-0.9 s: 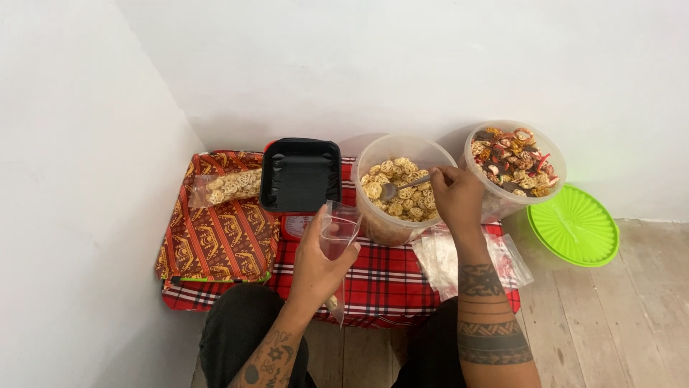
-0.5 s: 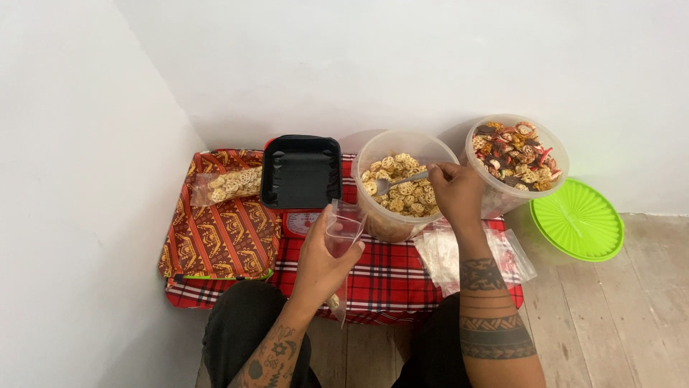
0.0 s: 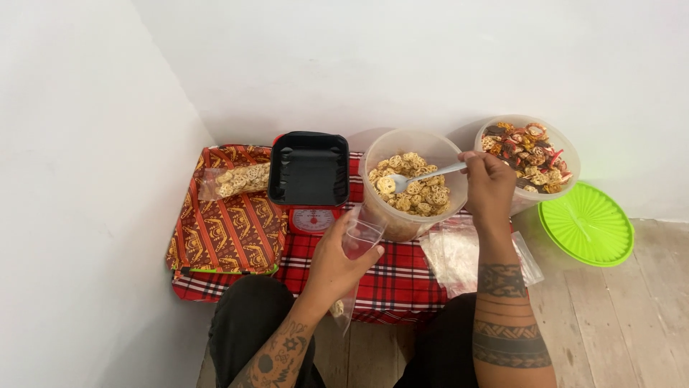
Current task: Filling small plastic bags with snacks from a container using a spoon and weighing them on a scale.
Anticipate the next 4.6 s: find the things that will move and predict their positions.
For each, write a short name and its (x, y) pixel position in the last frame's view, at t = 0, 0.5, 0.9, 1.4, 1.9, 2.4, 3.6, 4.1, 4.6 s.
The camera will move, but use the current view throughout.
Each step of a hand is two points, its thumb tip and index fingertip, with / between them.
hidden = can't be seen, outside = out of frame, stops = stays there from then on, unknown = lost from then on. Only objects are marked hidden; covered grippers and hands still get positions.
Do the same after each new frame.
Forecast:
metal spoon: (424, 176) (411, 195) (382, 223) (367, 235) (379, 235) (374, 265) (367, 247) (368, 239) (371, 231)
small clear plastic bag: (354, 262) (352, 265) (352, 266) (348, 262) (358, 265) (357, 288) (359, 257) (357, 251) (352, 257)
round pale lattice cracker: (385, 185) (375, 214) hidden hidden hidden hidden hidden hidden hidden
left hand: (384, 252)/(356, 213) (392, 247)/(358, 214) (381, 245)/(359, 218) (363, 257)/(356, 215) (375, 263)/(365, 217) (366, 294)/(364, 246) (365, 265)/(366, 219) (362, 263)/(360, 214) (356, 265)/(357, 214)
right hand: (469, 158)/(459, 156) (451, 166)/(440, 167) (396, 210)/(390, 205) (368, 230)/(369, 231) (386, 230)/(381, 223) (380, 253)/(377, 251) (371, 242)/(365, 240) (371, 235)/(367, 233) (387, 224)/(386, 219)

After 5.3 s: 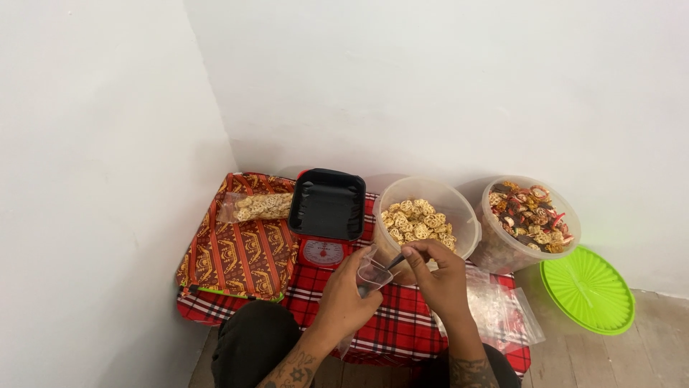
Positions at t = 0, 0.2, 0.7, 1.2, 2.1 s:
metal spoon: (391, 264) (398, 262) (399, 263) (450, 236) (426, 243)
right hand: (403, 253)/(404, 250) (419, 247)/(419, 243) (429, 243)/(427, 237) (515, 234)/(509, 231) (440, 244)/(441, 237)

